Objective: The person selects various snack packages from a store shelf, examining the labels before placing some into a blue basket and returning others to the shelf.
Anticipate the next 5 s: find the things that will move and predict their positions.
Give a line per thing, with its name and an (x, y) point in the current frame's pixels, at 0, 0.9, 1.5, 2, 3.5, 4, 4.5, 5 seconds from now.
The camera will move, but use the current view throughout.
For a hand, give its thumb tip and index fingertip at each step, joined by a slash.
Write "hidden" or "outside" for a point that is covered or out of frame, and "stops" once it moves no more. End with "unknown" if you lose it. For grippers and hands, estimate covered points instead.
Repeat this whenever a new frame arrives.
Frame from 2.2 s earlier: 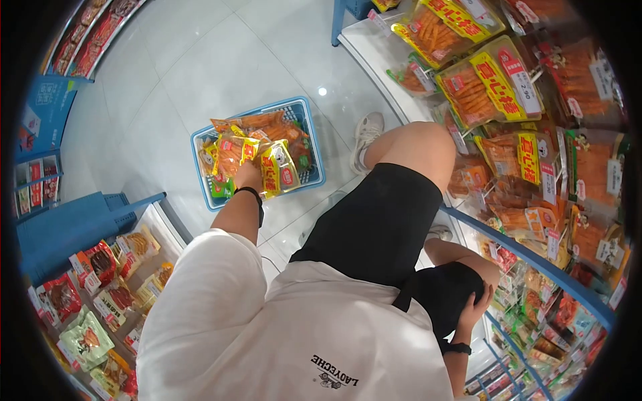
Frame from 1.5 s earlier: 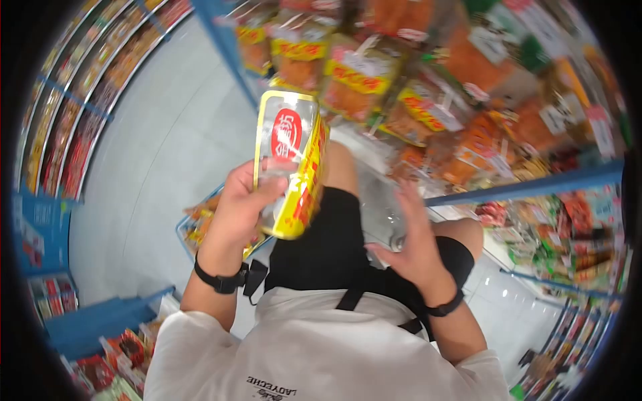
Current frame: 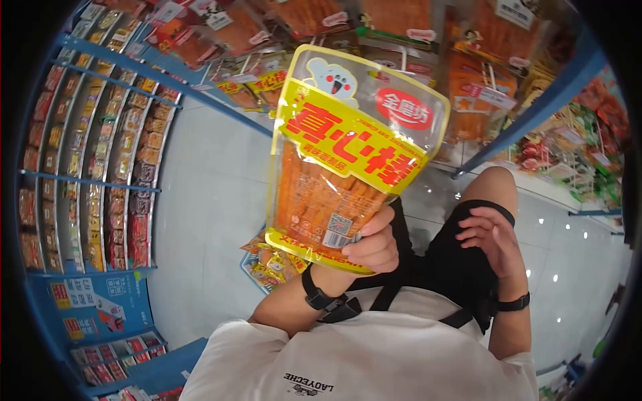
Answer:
yellow spicy stick snack packet: (346, 160) (344, 168) (334, 177) (336, 178) (366, 170) (440, 158) (369, 133) (265, 114)
left hand: (358, 209)/(365, 233) (366, 197)/(380, 217) (336, 201)/(378, 219) (342, 205)/(385, 239) (346, 199)/(385, 217) (364, 207)/(355, 188) (289, 196)/(294, 177) (239, 144)/(239, 139)
right hand: (498, 228)/(474, 213) (487, 210)/(469, 205) (474, 200)/(457, 196) (474, 201)/(459, 195) (474, 201)/(455, 200) (400, 202)/(405, 171) (341, 198)/(339, 173) (468, 211)/(469, 190)

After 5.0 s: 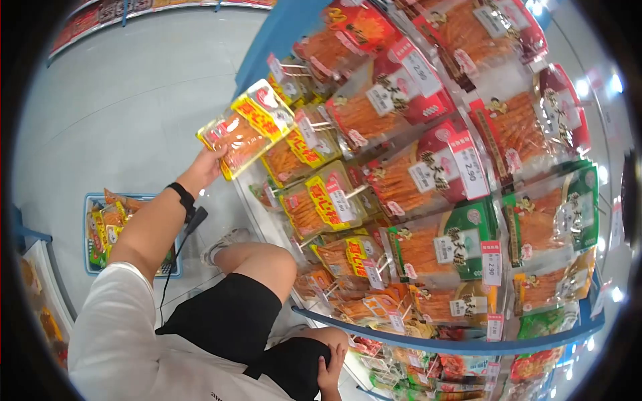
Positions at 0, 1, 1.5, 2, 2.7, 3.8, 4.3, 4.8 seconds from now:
yellow spicy stick snack packet: (247, 128) (255, 104) (203, 174) (203, 174) (203, 174) (207, 165) (195, 183) (298, 295)
left hand: (227, 146)/(228, 138) (241, 115)/(245, 114) (198, 158)/(193, 162) (148, 213)/(147, 214) (187, 188)/(185, 182) (196, 171)/(194, 170) (196, 179)/(197, 174) (314, 365)/(322, 359)
right hand: (321, 358)/(331, 347) (323, 358)/(332, 346) (324, 356)/(332, 346) (327, 358)/(335, 347) (342, 379)/(353, 379) (343, 364)/(355, 366) (330, 360)/(342, 351) (253, 348)/(275, 319)

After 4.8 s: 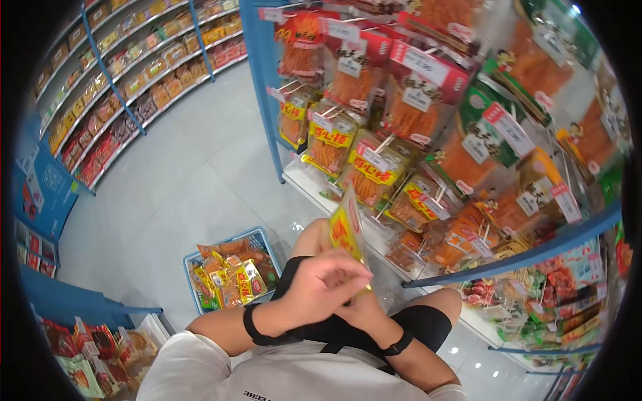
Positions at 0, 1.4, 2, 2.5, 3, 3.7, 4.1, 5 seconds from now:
yellow spicy stick snack packet: (348, 236) (279, 143) (276, 119) (277, 124) (283, 177) (283, 177) (267, 177) (265, 140)
left hand: (361, 282)/(365, 273) (264, 161)/(272, 157) (262, 140)/(267, 137) (262, 141)/(268, 140) (255, 186)/(255, 190) (275, 216)/(270, 219) (276, 218)/(273, 219) (270, 195)/(273, 192)
right hand: (329, 299)/(341, 266) (428, 316)/(433, 306) (432, 313)/(435, 304) (430, 309)/(433, 301) (429, 309)/(431, 301) (451, 324)/(459, 328) (461, 322)/(469, 324) (448, 302)/(461, 301)

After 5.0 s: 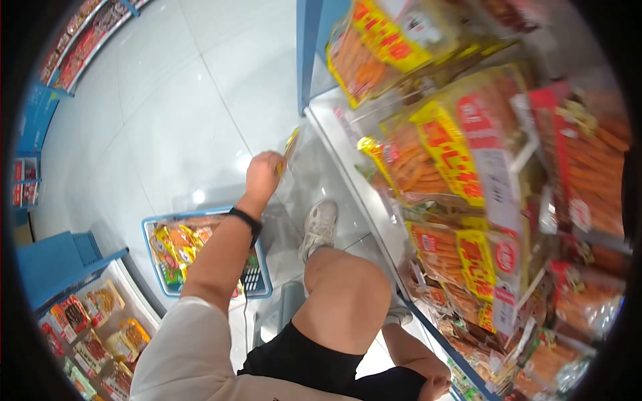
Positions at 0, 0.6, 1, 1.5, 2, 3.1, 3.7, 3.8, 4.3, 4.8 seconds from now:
yellow spicy stick snack packet: (288, 151) hidden hidden outside (478, 254) (459, 157) (448, 124) (457, 131) (425, 159) (425, 159)
left hand: (276, 167)/(283, 164) outside (287, 391)/(278, 358) (312, 294)/(328, 267) (294, 104)/(315, 94) (297, 80)/(314, 71) (332, 64)/(348, 66) (341, 70)/(338, 81) (236, 173)/(233, 165) (224, 282)/(217, 253)
right hand: (432, 375)/(442, 376) (321, 389)/(344, 379) (334, 400)/(330, 390) outside outside/(419, 396) (414, 399)/(421, 393) (414, 397)/(421, 391) stops

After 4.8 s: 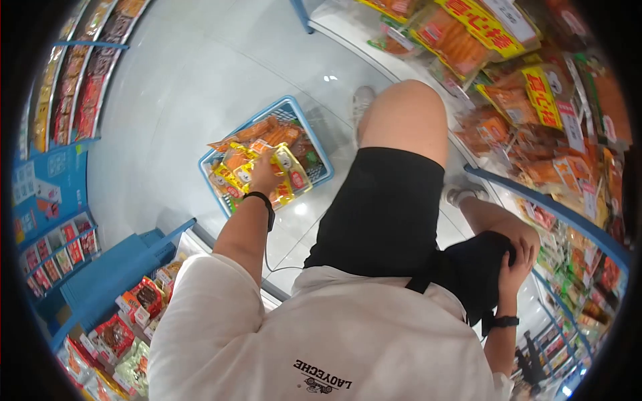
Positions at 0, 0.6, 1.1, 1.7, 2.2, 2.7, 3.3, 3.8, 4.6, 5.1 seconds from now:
yellow spicy stick snack packet: (281, 175) (281, 191) (269, 186) (229, 177) hidden (558, 318) (550, 303) (526, 279) (554, 341) (523, 278)
yellow spicy stick snack packet: hidden hidden hidden hidden hidden (534, 274) (528, 263) (502, 234) (469, 233) (473, 206)
left hand: (284, 178)/(270, 149) (278, 168)/(278, 157) (245, 162)/(244, 157) (191, 162)/(190, 162) (587, 347)/(602, 299) (523, 299)/(539, 253) (508, 295)/(517, 258) (494, 270)/(498, 241) (462, 241)/(462, 214) (464, 244)/(466, 212)
right hand: (510, 254)/(516, 241) (505, 264)/(513, 253) (506, 263)/(515, 252) (508, 270)/(516, 258) (520, 356)/(573, 291) (534, 308)/(533, 273) (526, 301)/(548, 265) (529, 282)/(540, 267) (553, 312)/(540, 316) (542, 277)/(540, 261)

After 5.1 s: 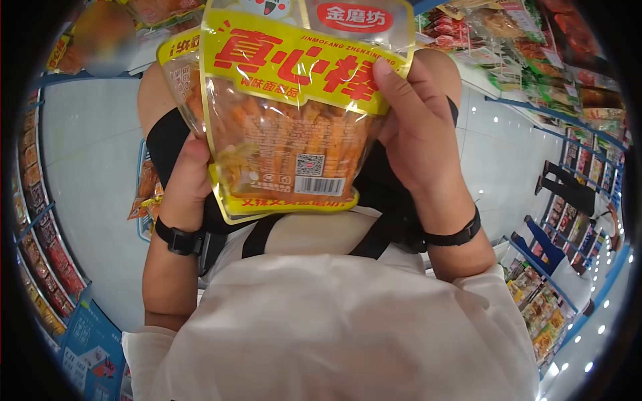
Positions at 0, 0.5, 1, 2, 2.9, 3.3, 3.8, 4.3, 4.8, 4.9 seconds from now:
yellow spicy stick snack packet: (299, 95) (298, 103) (314, 106) (407, 104) (423, 90) (418, 91) (343, 79) outside outside outside
yellow spicy stick snack packet: (196, 100) (196, 102) (214, 113) (275, 52) (244, 96) (236, 97) (226, 103) (188, 102) (194, 108) (196, 103)
left hand: (201, 142)/(232, 103) (241, 153)/(243, 114) (248, 156)/(246, 103) (285, 111)/(274, 65) (236, 121)/(238, 87) (215, 129)/(222, 89) (222, 123)/(226, 94) (175, 127)/(173, 107) (179, 128)/(180, 113) (180, 123)/(183, 109)
right hand: (388, 62)/(365, 49) (384, 89)/(367, 63) (388, 90)/(380, 55) (439, 100)/(422, 65) (499, 104)/(468, 61) (484, 100)/(453, 61) (363, 58)/(356, 40) outside outside outside

